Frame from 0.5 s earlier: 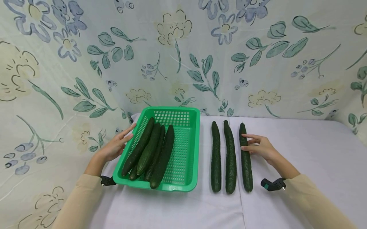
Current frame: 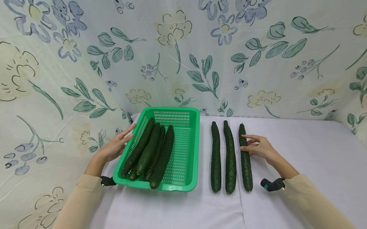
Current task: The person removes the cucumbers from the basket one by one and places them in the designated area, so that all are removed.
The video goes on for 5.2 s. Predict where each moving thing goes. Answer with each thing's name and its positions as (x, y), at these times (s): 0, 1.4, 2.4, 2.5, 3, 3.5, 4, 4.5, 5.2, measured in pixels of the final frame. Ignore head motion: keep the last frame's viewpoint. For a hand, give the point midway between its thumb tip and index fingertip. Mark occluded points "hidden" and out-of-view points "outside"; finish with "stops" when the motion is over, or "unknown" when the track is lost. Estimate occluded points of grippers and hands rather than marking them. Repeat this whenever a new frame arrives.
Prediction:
right hand: (245, 141) (245, 127) (208, 114) (204, 114) (185, 118) (173, 128) (168, 137) (165, 142) (165, 145)

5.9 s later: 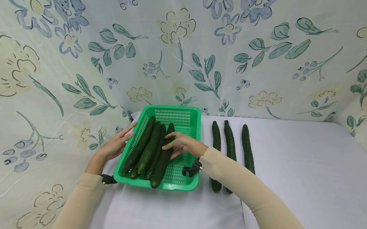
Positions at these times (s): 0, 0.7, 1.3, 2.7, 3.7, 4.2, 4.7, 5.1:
long curved dark cucumber: (165, 155) (166, 151) (171, 146) (200, 146) (230, 145) (242, 146) (256, 149) (264, 153)
right hand: (165, 143) (168, 137) (174, 130) (200, 126) (230, 125) (242, 127) (257, 131) (264, 135)

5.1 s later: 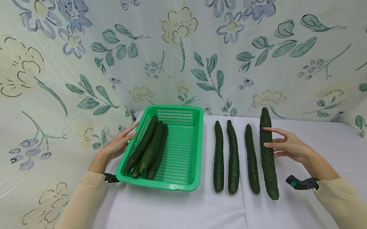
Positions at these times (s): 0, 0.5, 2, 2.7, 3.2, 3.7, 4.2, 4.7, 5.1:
right hand: (267, 136) (270, 139) (268, 144) (266, 143) (267, 142) (268, 137) (259, 127) (239, 116) (217, 113)

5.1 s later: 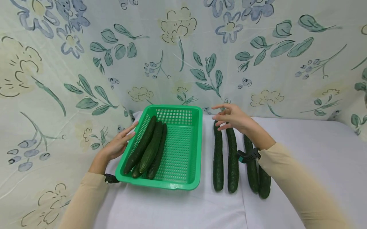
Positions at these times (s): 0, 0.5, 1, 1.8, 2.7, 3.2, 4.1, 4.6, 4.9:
thick lighter green cucumber: (151, 148) (151, 148) (151, 148) (151, 148) (151, 148) (152, 147) (155, 144) (161, 140) (168, 141)
right hand: (216, 112) (190, 115) (170, 119) (157, 128) (154, 132) (155, 132) (159, 127) (164, 121) (169, 121)

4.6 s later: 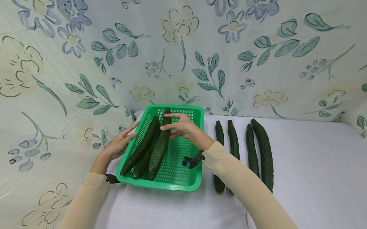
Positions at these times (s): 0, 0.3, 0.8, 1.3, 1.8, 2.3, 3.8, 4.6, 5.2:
thick lighter green cucumber: (162, 141) (169, 141) (183, 143) (200, 145) (213, 147) (229, 148) (268, 153) (286, 159) (286, 160)
right hand: (165, 122) (170, 121) (183, 122) (199, 123) (214, 126) (229, 128) (267, 133) (285, 141) (285, 144)

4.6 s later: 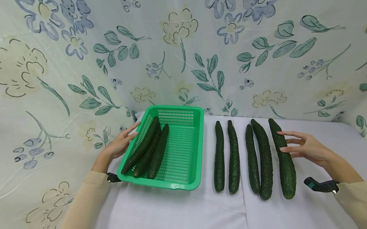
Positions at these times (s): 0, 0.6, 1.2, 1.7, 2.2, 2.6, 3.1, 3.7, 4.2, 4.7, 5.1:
right hand: (284, 140) (283, 143) (280, 144) (280, 144) (280, 144) (282, 144) (286, 142) (285, 130) (266, 120) (239, 113) (215, 110)

